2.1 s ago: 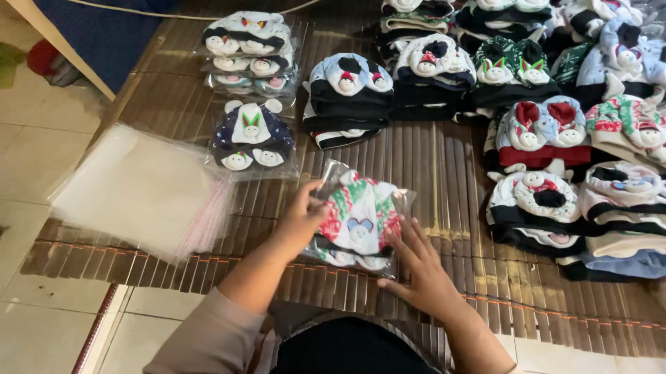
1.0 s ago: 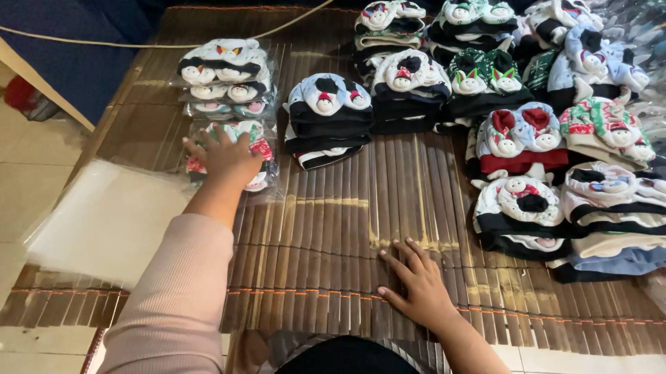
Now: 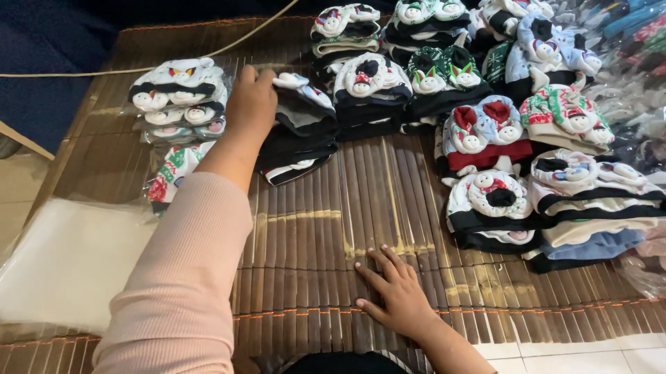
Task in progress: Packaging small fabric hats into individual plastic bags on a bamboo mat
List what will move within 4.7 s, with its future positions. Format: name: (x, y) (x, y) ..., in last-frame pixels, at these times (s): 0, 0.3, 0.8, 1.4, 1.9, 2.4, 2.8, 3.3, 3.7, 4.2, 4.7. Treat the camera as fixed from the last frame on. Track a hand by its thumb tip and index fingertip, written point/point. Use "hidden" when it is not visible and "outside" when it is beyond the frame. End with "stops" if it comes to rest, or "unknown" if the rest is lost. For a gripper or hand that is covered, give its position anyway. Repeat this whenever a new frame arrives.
light blue hat with white ears and black brim: (304, 106) (312, 132) (334, 257) (307, 272) (307, 272) (307, 272) (307, 272) (328, 258) (328, 259) (328, 261) (336, 255)
light blue bootie with snowman face: (293, 155) (301, 188) (315, 255) (304, 276) (288, 280) (236, 282) (238, 284) (238, 284) (238, 284) (238, 284) (240, 269)
light blue bootie with snowman face: (330, 129) (342, 148) (358, 177) (353, 174) (326, 260) (321, 264) (329, 257) (392, 252) (335, 279) (324, 315) (324, 315)
left hand: (268, 89)/(272, 77) (289, 95)/(296, 80) (297, 272)/(304, 254) (302, 301)/(309, 270) (275, 291)/(279, 270) (243, 294)/(243, 271) (307, 302)/(318, 279) (316, 254)/(321, 245) (320, 249)/(326, 245) (320, 294)/(325, 274) (330, 284)/(327, 276)
right hand: (358, 302)/(359, 265) (359, 302)/(360, 265) (385, 283)/(379, 279) (362, 188)/(383, 174) (337, 289)/(327, 270) (335, 282)/(327, 271) (355, 272)/(343, 253) (404, 271)/(402, 249) (344, 292)/(333, 274) (292, 321)/(290, 300) (239, 289)/(228, 274)

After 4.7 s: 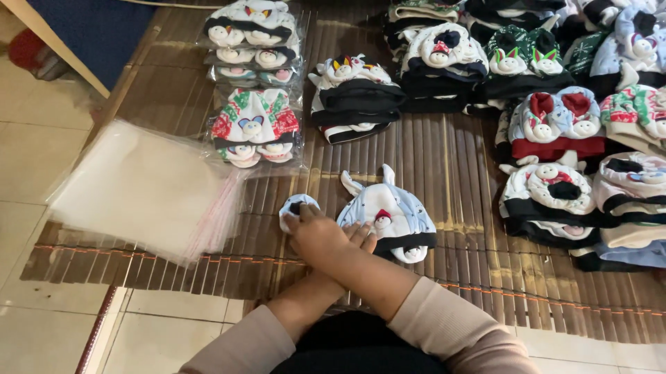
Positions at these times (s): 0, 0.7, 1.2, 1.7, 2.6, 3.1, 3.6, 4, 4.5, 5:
light blue bootie with snowman face: (299, 213) (402, 223) (375, 235) (354, 249) (366, 251) stops
left hand: (377, 244)/(374, 237) (365, 223)/(362, 215) (362, 219)/(364, 217) (342, 231)/(352, 229) (338, 237)/(348, 231) (345, 240)/(356, 232) (381, 214)/(384, 186) (377, 215)/(374, 182) (350, 215)/(330, 205) (354, 216)/(328, 208)
right hand: (293, 231)/(285, 215) (397, 243)/(415, 219) (359, 255)/(361, 237) (353, 267)/(346, 240) (415, 252)/(412, 233) (430, 248)/(428, 240) (390, 210)/(388, 184) (383, 213)/(384, 184) (409, 222)/(419, 195) (403, 230)/(427, 229)

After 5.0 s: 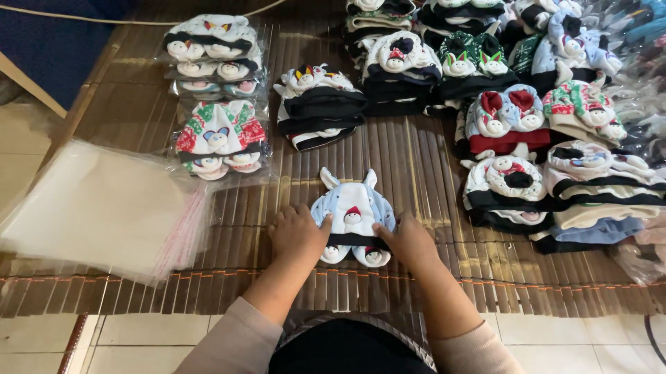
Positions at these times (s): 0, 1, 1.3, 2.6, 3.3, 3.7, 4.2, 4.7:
light blue hat with white ears and black brim: (353, 214) (356, 207) (366, 219) (447, 223) (448, 232) (448, 236) (450, 236) (459, 235)
light blue bootie with snowman face: (373, 255) (350, 246) (366, 261) (451, 264) (458, 269) (460, 271) (464, 271) (475, 269)
clear plastic bag: hidden hidden hidden (319, 190) (347, 202) (348, 208) (340, 212) (348, 203)
left hand: (328, 218)/(301, 213) (348, 245)/(343, 206) (304, 229)/(307, 211) (340, 248)/(339, 227) (338, 253)/(346, 245) (330, 253)/(348, 243) (328, 249)/(340, 232) (336, 240)/(344, 238)
right hand: (376, 229)/(399, 226) (344, 228)/(364, 199) (370, 232)/(376, 211) (458, 235)/(465, 221) (451, 241)/(461, 225) (452, 246)/(461, 227) (454, 247)/(464, 228) (462, 246)/(474, 223)

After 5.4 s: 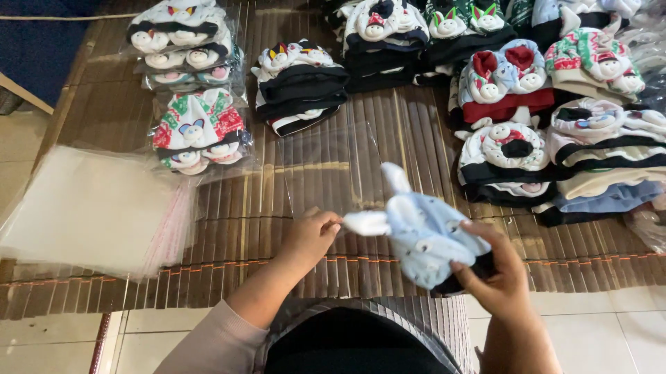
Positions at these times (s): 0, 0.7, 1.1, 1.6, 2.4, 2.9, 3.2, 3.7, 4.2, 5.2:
light blue hat with white ears and black brim: (437, 241) (420, 271) (411, 253) (397, 236) (366, 211) (358, 208) (358, 204) (345, 197) (352, 193) (359, 196)
light blue bootie with snowman face: hidden hidden hidden (403, 280) hidden hidden hidden hidden hidden (381, 229)
clear plastic bag: (333, 179) (338, 181) (339, 184) (353, 203) (333, 184) (332, 187) (339, 181) (328, 183) (334, 185) (355, 202)
left hand: (333, 226)/(338, 224) (344, 233)/(344, 232) (359, 237)/(358, 225) (362, 238)/(366, 218) (370, 243)/(372, 231) (376, 250)/(384, 224) (384, 257)/(389, 235) (372, 242)/(382, 223) (378, 254)/(390, 237) (357, 251)/(354, 227)
right hand: (455, 269)/(467, 230) (439, 283)/(426, 251) (433, 268)/(428, 236) (407, 252)/(431, 231) (375, 260)/(406, 235) (377, 251)/(400, 223) (381, 243)/(390, 225) (372, 235)/(369, 224) (384, 233)/(379, 216) (374, 270)/(367, 257)

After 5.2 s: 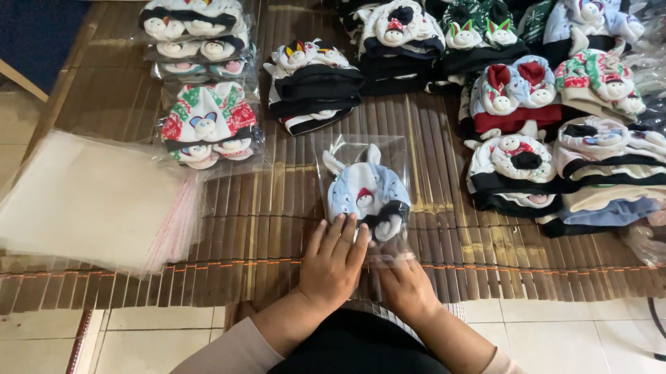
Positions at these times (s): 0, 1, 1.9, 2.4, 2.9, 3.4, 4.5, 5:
light blue hat with white ears and black brim: (367, 194) (371, 194) (367, 181) (365, 176) (361, 172) (357, 170) (356, 177) (356, 176)
light blue bootie with snowman face: (387, 229) (400, 228) (394, 216) (392, 207) (389, 204) (386, 204) (375, 214) (377, 213)
clear plastic bag: (364, 199) (367, 201) (365, 190) (363, 188) (360, 184) (355, 182) (356, 190) (357, 191)
left hand: (365, 249)/(365, 225) (377, 266)/(391, 239) (377, 245)/(373, 211) (377, 260)/(366, 213) (370, 264)/(367, 218) (360, 255)/(371, 225) (310, 213)/(304, 203) (310, 202)/(307, 202)
right hand: (378, 268)/(372, 255) (356, 253)/(358, 221) (343, 232)/(347, 196) (346, 216)/(353, 185) (347, 221)/(352, 188) (348, 223)/(352, 191) (406, 216)/(407, 214) (404, 212)/(412, 200)

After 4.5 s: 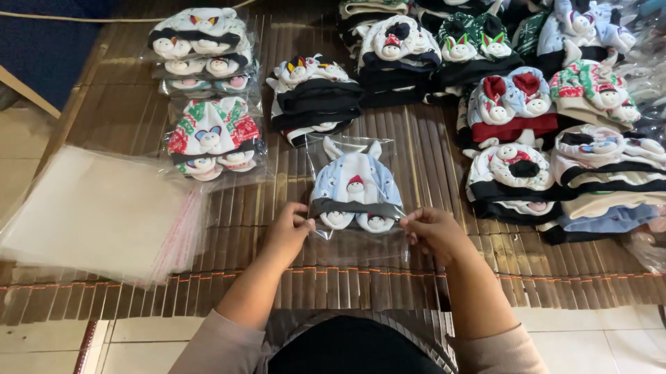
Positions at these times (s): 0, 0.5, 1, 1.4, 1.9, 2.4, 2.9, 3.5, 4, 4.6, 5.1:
light blue hat with white ears and black brim: (356, 186) (356, 184) (369, 179) (365, 179) (358, 202) (358, 202) (358, 202) (358, 202) (358, 202) (363, 207) (364, 205)
light blue bootie with snowman face: (336, 218) (337, 217) (341, 183) (343, 198) (343, 241) stops
light blue bootie with snowman face: (376, 221) (378, 220) (394, 185) (386, 203) (376, 243) (376, 243) (376, 243) (376, 243) (376, 243) (384, 245) (385, 245)
clear plastic bag: (357, 198) (357, 199) (369, 185) (368, 202) (360, 230) (360, 230) (360, 230) (360, 230) (360, 230) (366, 233) (367, 232)
left hand: (312, 222)/(306, 212) (311, 211)/(309, 211) (309, 168)/(292, 152) (308, 197)/(304, 181) (311, 214)/(310, 192) (355, 207)/(346, 171) (354, 212)/(344, 171) (353, 214)/(338, 171) (357, 208)/(342, 168) (314, 252)/(306, 229) (314, 252)/(309, 229)
right hand: (407, 223)/(408, 221) (404, 219)/(412, 207) (441, 164)/(439, 154) (423, 208)/(425, 185) (410, 229)/(410, 217) (359, 206)/(365, 175) (356, 209)/(363, 175) (354, 208)/(364, 175) (362, 201)/(371, 168) (416, 251)/(418, 231) (422, 252)/(416, 234)

